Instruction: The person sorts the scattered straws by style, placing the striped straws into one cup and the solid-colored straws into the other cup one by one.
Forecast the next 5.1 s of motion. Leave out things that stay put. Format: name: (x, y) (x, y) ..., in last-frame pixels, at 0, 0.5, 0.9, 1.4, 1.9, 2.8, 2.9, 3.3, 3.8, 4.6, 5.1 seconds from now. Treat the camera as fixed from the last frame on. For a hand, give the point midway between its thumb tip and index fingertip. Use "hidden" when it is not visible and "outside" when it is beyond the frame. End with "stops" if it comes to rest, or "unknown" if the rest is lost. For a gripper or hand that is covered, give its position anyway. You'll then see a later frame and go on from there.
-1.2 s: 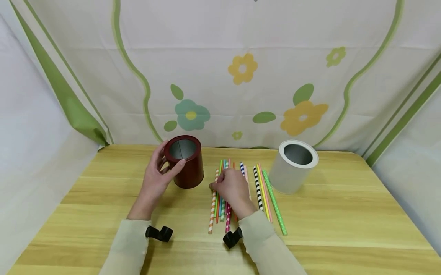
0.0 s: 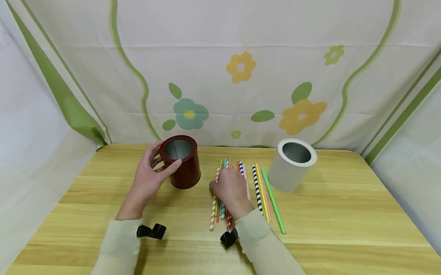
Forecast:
orange and white striped straw: (214, 199) (213, 198) (215, 197) (215, 197) (216, 194) (218, 180) (219, 178) (220, 178) (221, 172) (219, 130) (198, 140)
right hand: (217, 188) (216, 188) (214, 181) (216, 184) (216, 179) (221, 163) (222, 162) (223, 162) (226, 158) (231, 122) (205, 134)

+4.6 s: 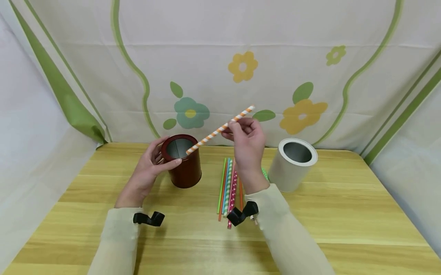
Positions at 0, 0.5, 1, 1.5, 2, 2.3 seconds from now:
orange and white striped straw: (220, 130) (200, 140) (192, 148) (190, 149) stops
right hand: (233, 121) (206, 133) (198, 140) (195, 143) (197, 143) (208, 147)

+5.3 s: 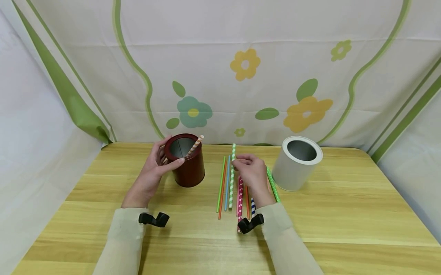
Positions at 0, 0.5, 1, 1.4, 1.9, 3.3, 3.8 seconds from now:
green and white striped straw: (232, 176) (236, 172) (237, 167) (238, 160) (236, 159) (238, 153) (241, 142)
right hand: (234, 160) (236, 155) (240, 151) (244, 143) (242, 144) (247, 139) (254, 133)

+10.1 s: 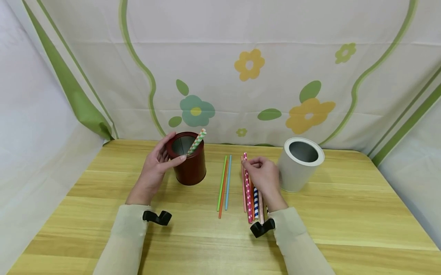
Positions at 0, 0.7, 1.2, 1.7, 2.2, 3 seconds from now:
magenta straw with white dots: (247, 188) (245, 176) (241, 172) (239, 165) (237, 162) (241, 150)
right hand: (246, 163) (252, 151) (253, 149) (255, 147) (255, 147) (265, 139)

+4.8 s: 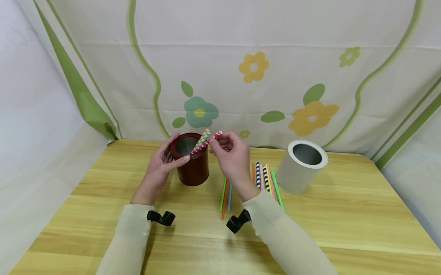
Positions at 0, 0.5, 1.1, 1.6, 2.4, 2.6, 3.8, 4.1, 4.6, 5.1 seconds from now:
navy and white striped straw: (258, 180) (258, 180) (258, 180) (258, 180) (258, 180) (258, 180) (260, 190) (259, 186) (259, 183) (257, 179)
right hand: (211, 139) (202, 146) (204, 146) (222, 152) (253, 165) (253, 169) (257, 177) (257, 173) (258, 170) (257, 166)

